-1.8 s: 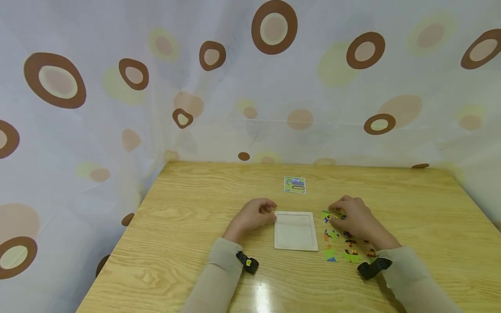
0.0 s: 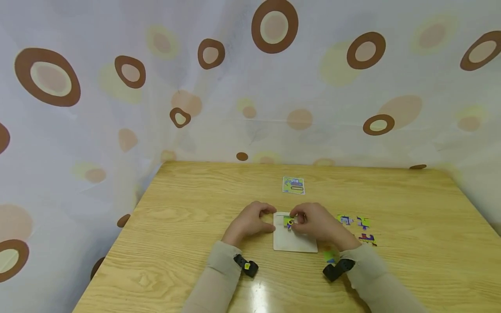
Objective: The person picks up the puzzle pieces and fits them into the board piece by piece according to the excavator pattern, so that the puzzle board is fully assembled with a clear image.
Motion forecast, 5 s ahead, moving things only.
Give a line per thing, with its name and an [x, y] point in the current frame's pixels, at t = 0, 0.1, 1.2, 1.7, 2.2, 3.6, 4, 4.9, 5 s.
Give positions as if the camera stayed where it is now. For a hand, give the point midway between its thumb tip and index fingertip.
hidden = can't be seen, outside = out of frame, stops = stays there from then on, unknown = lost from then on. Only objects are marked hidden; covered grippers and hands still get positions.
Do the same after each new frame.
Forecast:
right hand: [295, 220] [293, 220] [287, 218] [287, 218] [296, 215] [339, 213] [344, 217] stops

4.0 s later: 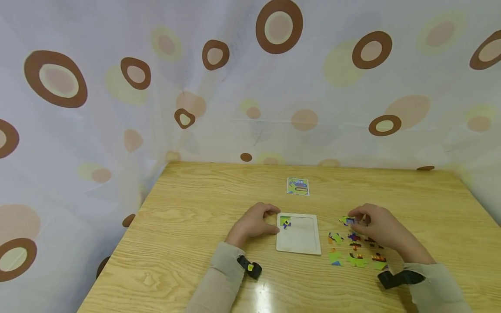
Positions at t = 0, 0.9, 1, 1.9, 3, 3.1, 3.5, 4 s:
puzzle piece with blue excavator cab: [348, 222] [348, 221] [347, 222] [337, 220] [298, 222] stops
right hand: [350, 218] [351, 220] [351, 220] [341, 219] [302, 221] stops

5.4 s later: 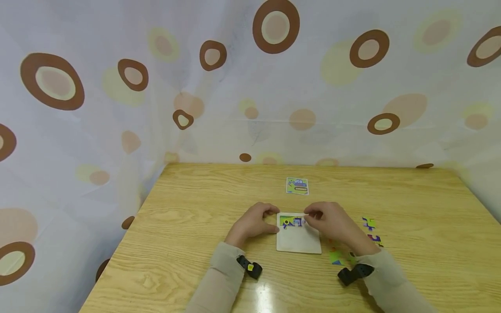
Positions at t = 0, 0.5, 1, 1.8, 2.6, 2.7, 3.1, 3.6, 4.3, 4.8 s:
green corner puzzle piece with purple cab edge: [369, 223] [369, 223] [369, 223] [369, 223] [369, 223] [369, 222] [370, 223] [365, 222] [349, 221] [333, 221]
right hand: [307, 214] [320, 213] [335, 212] [359, 215] [363, 221] [363, 221] [366, 221] [362, 218] [347, 219] [332, 219]

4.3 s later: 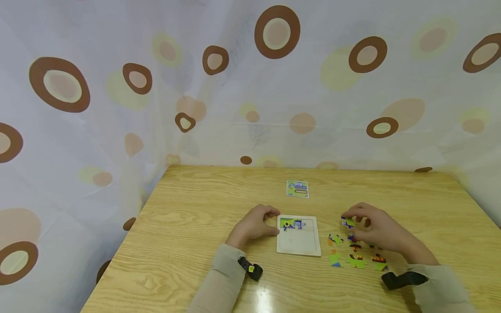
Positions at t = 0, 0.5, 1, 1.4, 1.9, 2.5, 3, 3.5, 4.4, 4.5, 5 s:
green corner puzzle piece with purple cab edge: [348, 223] [332, 223] [318, 224] [311, 224] stops
right hand: [346, 221] [331, 221] [319, 223] [312, 224] [311, 224] [309, 225] [310, 223] [310, 221] [329, 224] [330, 226] [334, 235]

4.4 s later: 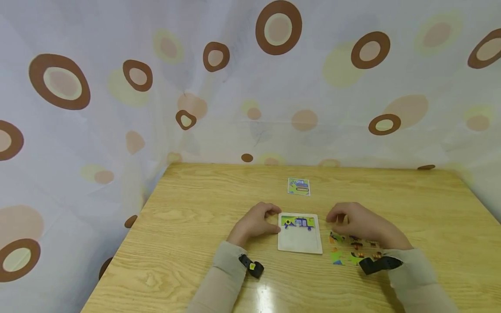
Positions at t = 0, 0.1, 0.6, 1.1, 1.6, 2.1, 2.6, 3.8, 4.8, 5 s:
green and orange edge puzzle piece: [336, 238] [336, 238] [336, 237] [336, 237] [334, 236] [331, 235] [323, 228] [295, 227] [289, 229] [288, 229]
right hand: [331, 222] [332, 224] [335, 233] [337, 236] [335, 233] [334, 232] [325, 226] [301, 227] [292, 229] [292, 230]

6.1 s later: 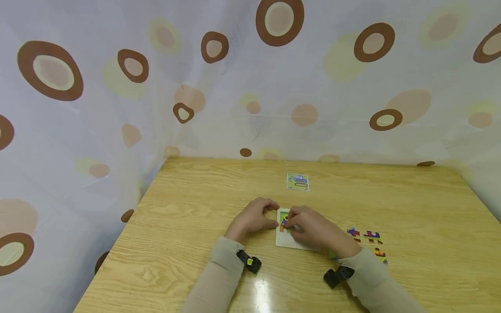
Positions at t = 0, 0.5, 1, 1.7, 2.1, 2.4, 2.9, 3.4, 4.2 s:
purple and red center puzzle piece: [354, 234] [354, 234] [354, 234] [354, 234] [354, 233] [354, 232] [353, 233] [351, 234] [324, 226]
right hand: [292, 227] [297, 224] [312, 215] [344, 221] [350, 229] [353, 231] [353, 233] [353, 231] [327, 226]

